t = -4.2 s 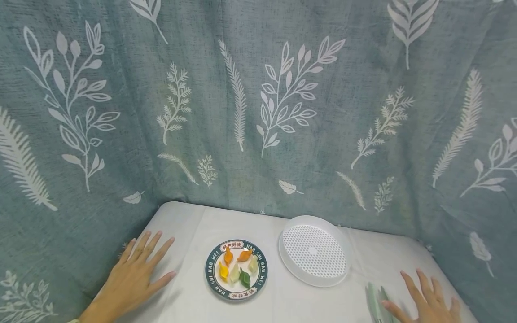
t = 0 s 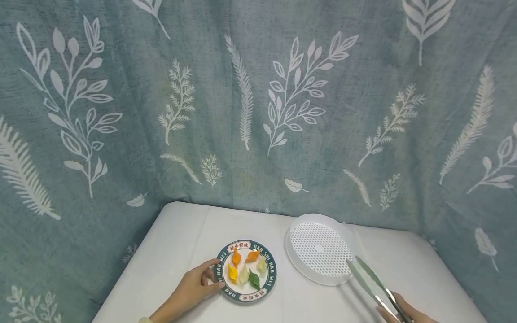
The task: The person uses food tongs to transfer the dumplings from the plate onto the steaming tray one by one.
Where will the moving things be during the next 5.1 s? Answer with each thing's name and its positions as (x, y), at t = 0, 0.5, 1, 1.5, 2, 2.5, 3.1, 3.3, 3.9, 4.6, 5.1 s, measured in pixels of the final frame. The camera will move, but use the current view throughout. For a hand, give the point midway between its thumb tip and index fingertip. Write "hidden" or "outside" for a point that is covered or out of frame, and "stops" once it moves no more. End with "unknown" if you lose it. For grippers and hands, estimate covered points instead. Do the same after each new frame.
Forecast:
green-tipped metal tongs: hidden (358, 281) (336, 276) (315, 281) (305, 287) (288, 293) (280, 296) (279, 295) (275, 291) (280, 289) (285, 282)
green dumpling: (254, 280) (254, 280) (254, 280) (254, 280) (254, 280) (254, 280) (254, 280) (254, 280) (253, 277) (257, 271) (262, 262)

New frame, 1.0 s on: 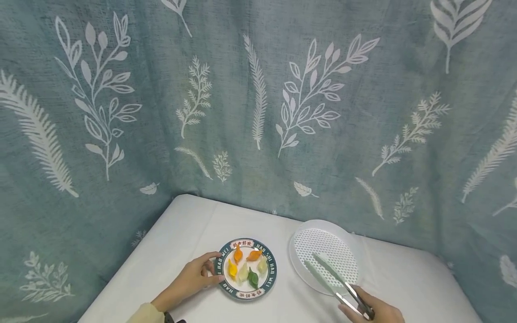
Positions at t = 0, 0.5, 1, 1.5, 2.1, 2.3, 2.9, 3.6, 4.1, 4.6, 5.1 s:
green-tipped metal tongs: (339, 285) (317, 288) (305, 293) (288, 297) (279, 298) (278, 297) (274, 293) (280, 291) (285, 284) (302, 276) (319, 267)
green dumpling: (253, 279) (253, 279) (253, 279) (253, 279) (253, 279) (253, 279) (254, 276) (258, 271) (263, 262) (279, 252) (298, 243)
right hand: (347, 291) (325, 294) (314, 298) (301, 301) (294, 302) (292, 301) (289, 300) (293, 299) (298, 291) (314, 283) (332, 275)

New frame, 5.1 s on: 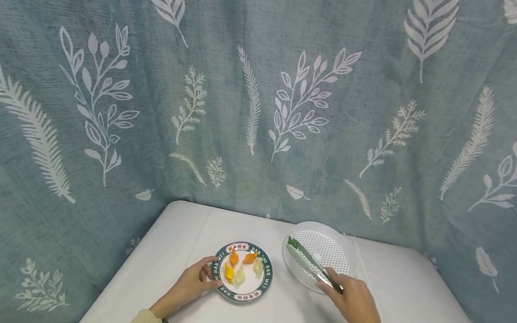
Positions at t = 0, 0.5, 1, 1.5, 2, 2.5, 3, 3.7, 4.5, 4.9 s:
green-tipped metal tongs: (313, 266) (332, 259) (341, 255) (343, 253) (342, 253) (342, 253) (344, 256) (318, 266) (288, 281) (281, 284)
green dumpling: (293, 242) (314, 239) (324, 237) (328, 238) (328, 239) stops
right hand: (326, 272) (343, 267) (350, 262) (352, 259) (352, 261) (353, 262) (353, 262) (330, 270) (299, 290) (293, 292)

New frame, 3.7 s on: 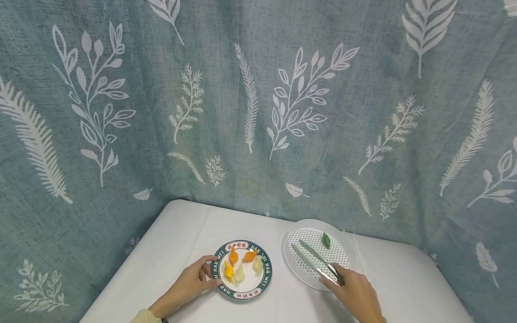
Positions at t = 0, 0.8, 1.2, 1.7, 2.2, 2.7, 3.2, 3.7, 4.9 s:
green-tipped metal tongs: (317, 264) (287, 279) (281, 282) (283, 288) (283, 282) (276, 275) (275, 275) (285, 274) (315, 257)
pale white dumpling: (258, 265) (258, 265) (258, 265) (258, 265) (258, 265) (258, 261) (258, 261) (266, 256) (298, 236)
right hand: (330, 267) (299, 288) (293, 290) (296, 293) (297, 288) (290, 282) (288, 284) (295, 282) (328, 263)

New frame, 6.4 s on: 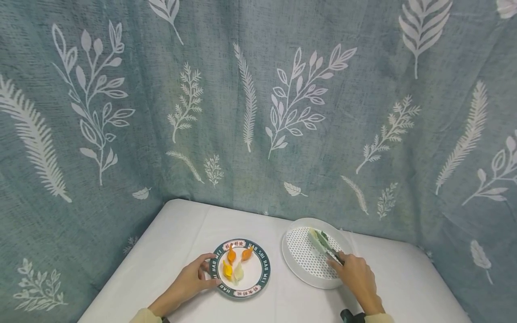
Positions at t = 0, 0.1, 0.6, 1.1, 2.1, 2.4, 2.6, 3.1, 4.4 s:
green-tipped metal tongs: (326, 249) (327, 248) (327, 249) (328, 247) (295, 262) (281, 268) (272, 275) (262, 289) (262, 287)
right hand: (337, 256) (337, 256) (340, 256) (337, 254) (307, 266) (294, 274) (285, 280) (276, 294) (277, 292)

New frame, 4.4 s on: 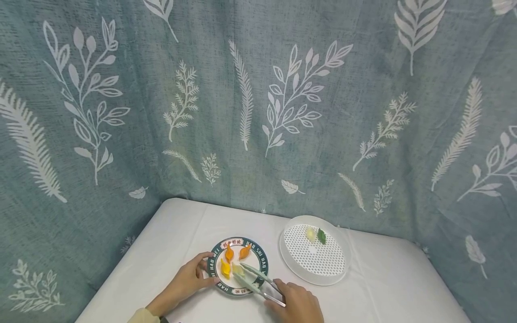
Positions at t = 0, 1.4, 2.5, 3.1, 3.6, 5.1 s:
green-tipped metal tongs: (260, 284) (266, 277) (296, 261) (312, 255) (318, 252) (317, 248)
pale white dumpling: (238, 270) (244, 261) (276, 242) (295, 236) (302, 235) (301, 237)
right hand: (275, 290) (279, 282) (308, 266) (324, 261) (330, 257) (329, 253)

